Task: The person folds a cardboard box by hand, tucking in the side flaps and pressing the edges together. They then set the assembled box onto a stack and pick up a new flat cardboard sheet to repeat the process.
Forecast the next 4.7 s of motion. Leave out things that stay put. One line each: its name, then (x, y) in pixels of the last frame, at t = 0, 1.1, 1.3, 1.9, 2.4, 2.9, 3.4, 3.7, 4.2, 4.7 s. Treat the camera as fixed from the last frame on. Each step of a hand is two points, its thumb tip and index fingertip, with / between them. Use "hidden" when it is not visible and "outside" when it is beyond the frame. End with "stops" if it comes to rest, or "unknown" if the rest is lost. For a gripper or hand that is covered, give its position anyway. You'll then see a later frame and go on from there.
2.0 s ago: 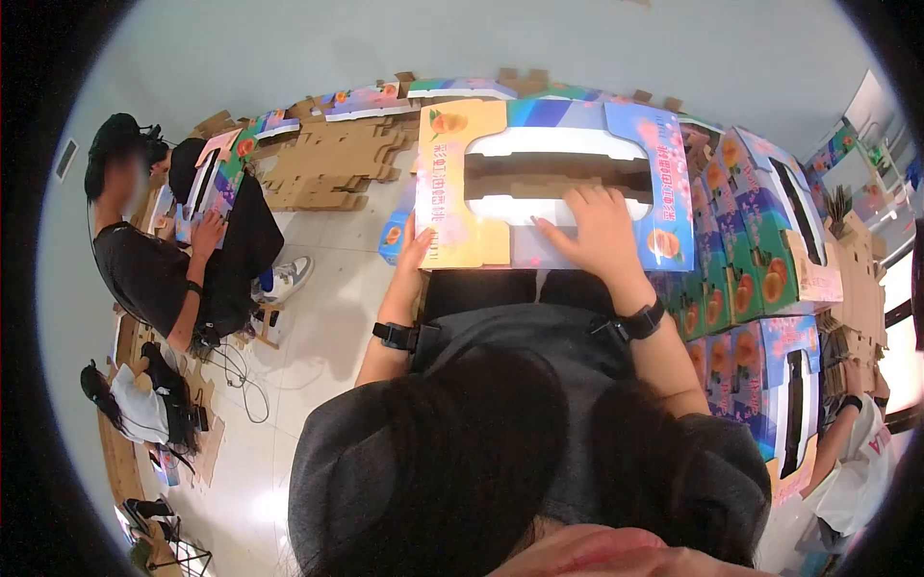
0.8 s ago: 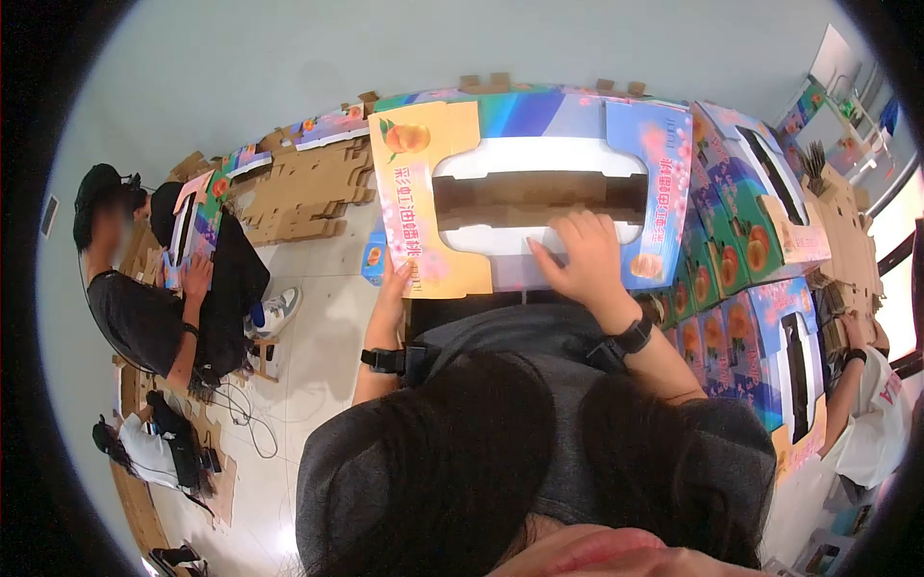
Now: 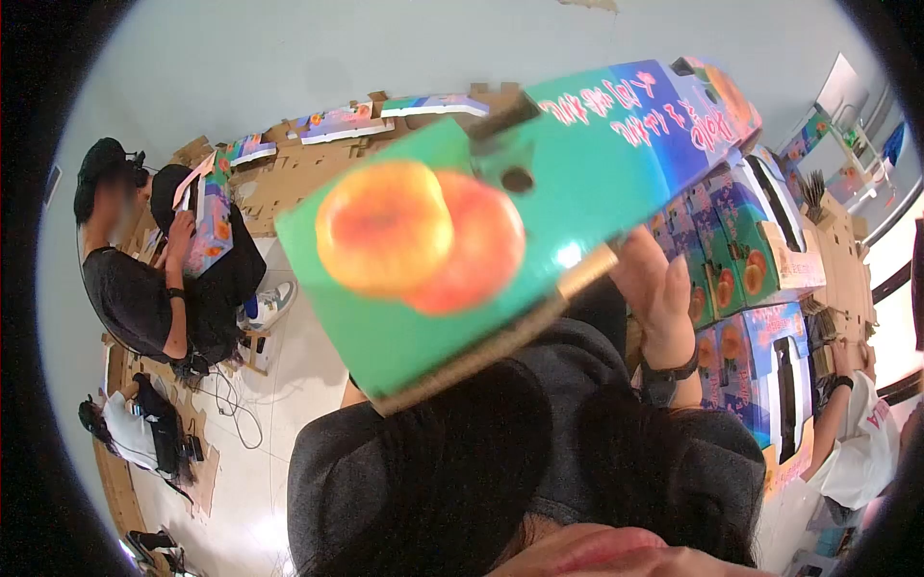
colorful peach-print cardboard box: (527, 224) (832, 199) (887, 167) (825, 413) (810, 383) (805, 389) (810, 379) (810, 379) (810, 379) hidden
left hand: (417, 308)/(373, 253) (429, 252)/(399, 215) (412, 249)/(379, 215) (413, 245)/(386, 210) (428, 251)/(416, 223) (426, 249)/(414, 222) (405, 246)/(389, 219) (406, 251)/(388, 227) (403, 240)/(397, 220) (424, 253)/(412, 214)
right hand: (670, 247)/(593, 197) (735, 242)/(802, 205) (824, 278)/(904, 290) (789, 450)/(826, 405) (787, 444)/(819, 387) (791, 408)/(832, 374) (618, 351)/(652, 342) (547, 373)/(603, 354) (537, 281)/(560, 276) (582, 174)/(603, 166)

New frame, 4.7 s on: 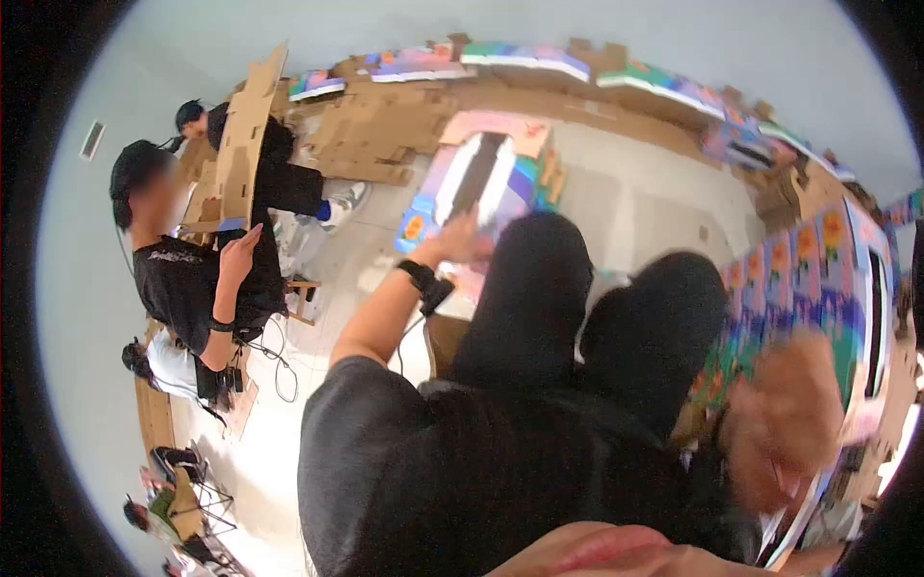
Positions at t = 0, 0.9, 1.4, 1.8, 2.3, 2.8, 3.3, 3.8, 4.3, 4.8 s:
colorful peach-print cardboard box: (479, 180) (479, 180) (479, 180) (479, 180) (479, 180) (479, 182) (479, 176) (484, 109) (611, 237) (647, 300)
right hand: (699, 410)/(734, 394) (806, 539)/(814, 520) unknown

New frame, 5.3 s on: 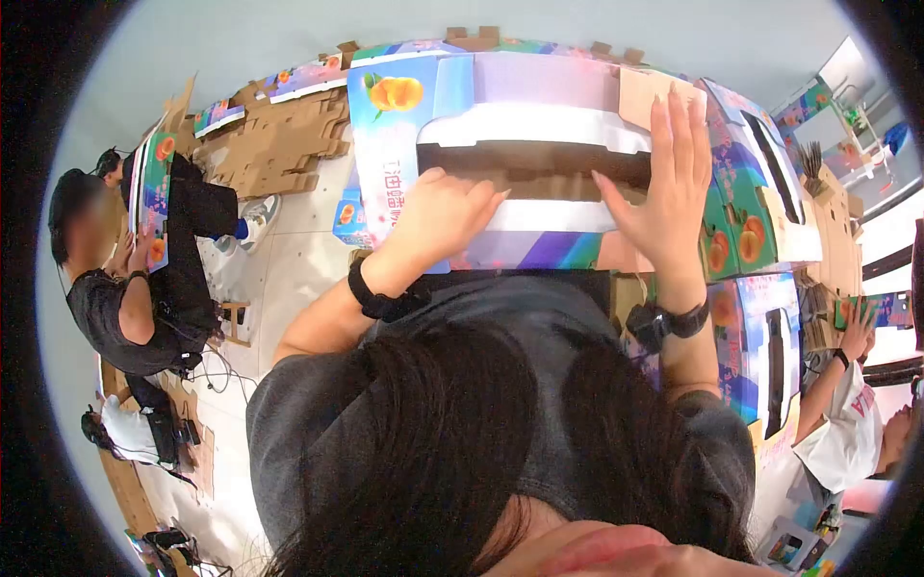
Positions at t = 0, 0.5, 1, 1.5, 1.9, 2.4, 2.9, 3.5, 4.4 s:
colorful peach-print cardboard box: (528, 163) (528, 184) (527, 190) (529, 175) (522, 161) (538, 154) (744, 235) (794, 378) (793, 330)
left hand: (498, 197)/(474, 207) (496, 247)/(478, 252) (499, 257)/(479, 261) (492, 221)/(474, 225) (491, 186)/(470, 196) (329, 197)/(344, 154) (213, 238)/(230, 216) (255, 209)/(275, 208) (271, 210)/(285, 214)
right hand: (612, 174)/(652, 106) (640, 175)/(662, 131) (643, 202)/(668, 160) (568, 263)/(575, 196) (566, 260)/(561, 185) (583, 263)/(568, 191) (763, 397)/(830, 307) (787, 445)/(824, 417) unknown

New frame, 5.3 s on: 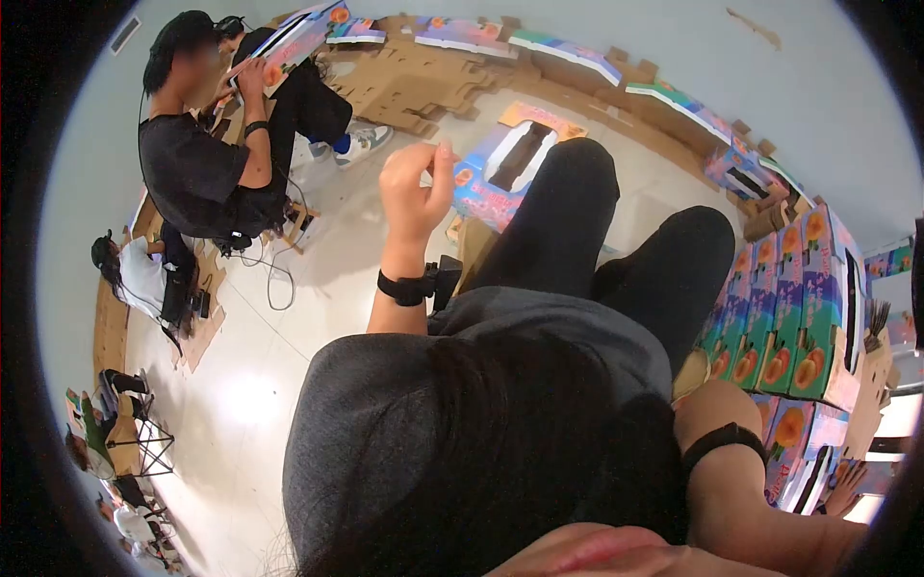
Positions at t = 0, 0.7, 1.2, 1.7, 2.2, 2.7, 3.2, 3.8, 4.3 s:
colorful peach-print cardboard box: (513, 162) (513, 162) (513, 162) (513, 162) (513, 162) (513, 162) (524, 160) (518, 165) (547, 100)
left hand: (447, 146)/(450, 162) (468, 177)/(464, 185) (471, 174)/(462, 175) (525, 182)/(514, 184) (516, 198)/(506, 195) (520, 194)/(509, 192) (526, 183)/(516, 159) (539, 205)/(513, 174) (563, 142)/(546, 106)

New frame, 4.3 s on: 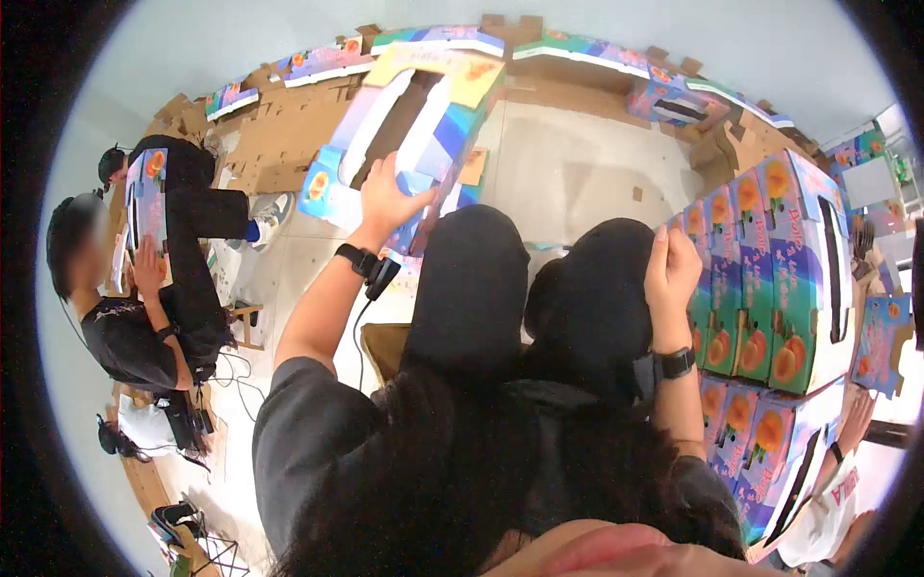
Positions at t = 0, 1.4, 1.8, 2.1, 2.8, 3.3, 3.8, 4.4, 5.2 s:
colorful peach-print cardboard box: (404, 137) (577, 209) (579, 211) (593, 229) (597, 258) (607, 268) (606, 280) (598, 291) (616, 263)
left hand: (431, 192)/(399, 155) (548, 359)/(550, 294) (580, 326)/(572, 301) (574, 346)/(572, 330) (573, 367)/(573, 352) (577, 478)/(613, 444) (498, 409)/(598, 351) (506, 482)/(589, 353) (534, 429)/(598, 406)
right hand: (660, 230)/(664, 255) (631, 319)/(679, 289) (635, 318)/(680, 300) (622, 351)/(671, 329) (754, 327)/(825, 300) (755, 372)/(805, 346) (742, 395)/(785, 388) (740, 417)/(771, 445) (733, 392)/(790, 384)

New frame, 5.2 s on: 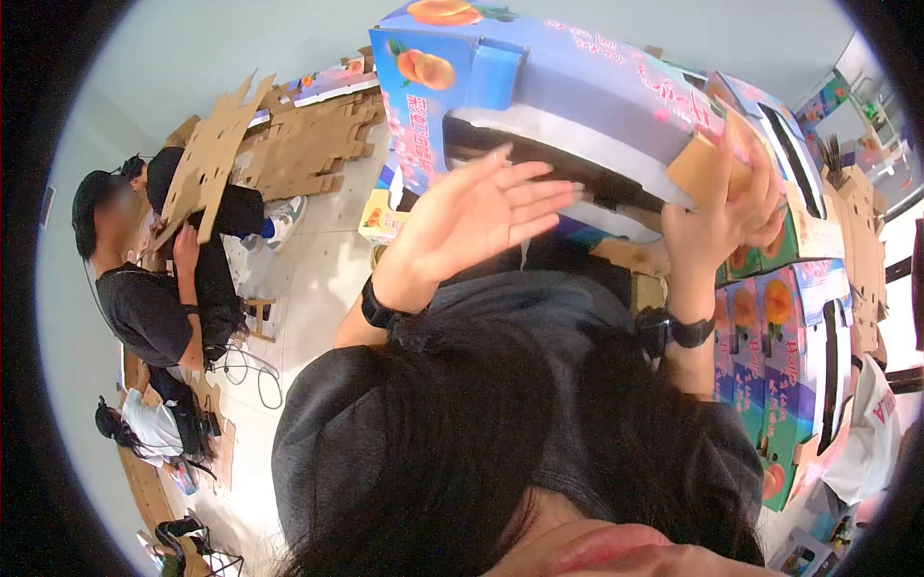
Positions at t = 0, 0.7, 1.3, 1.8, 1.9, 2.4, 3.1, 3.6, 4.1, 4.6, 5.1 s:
colorful peach-print cardboard box: (570, 137) (574, 121) (575, 117) (568, 122) (570, 121) (569, 119) (567, 105) (570, 108) (574, 116) (793, 72) (810, 133)
left hand: (499, 147)/(556, 167) (536, 148)/(521, 128) (532, 137)/(518, 123) (537, 151)/(513, 132) (538, 150)/(514, 131) (535, 151)/(513, 131) (546, 116)/(523, 103) (543, 123)/(522, 107) (530, 147)/(524, 115) (283, 197)/(287, 194) (256, 211)/(262, 212)
right hand: (695, 195)/(715, 130) (683, 129)/(692, 61) (604, 197)/(610, 133) (610, 221)/(585, 166) (610, 220)/(587, 167) (606, 222)/(595, 173) (602, 199)/(615, 118) (595, 204)/(611, 125) (605, 212)/(598, 146) (767, 141)/(809, 71) (819, 181)/(841, 137)

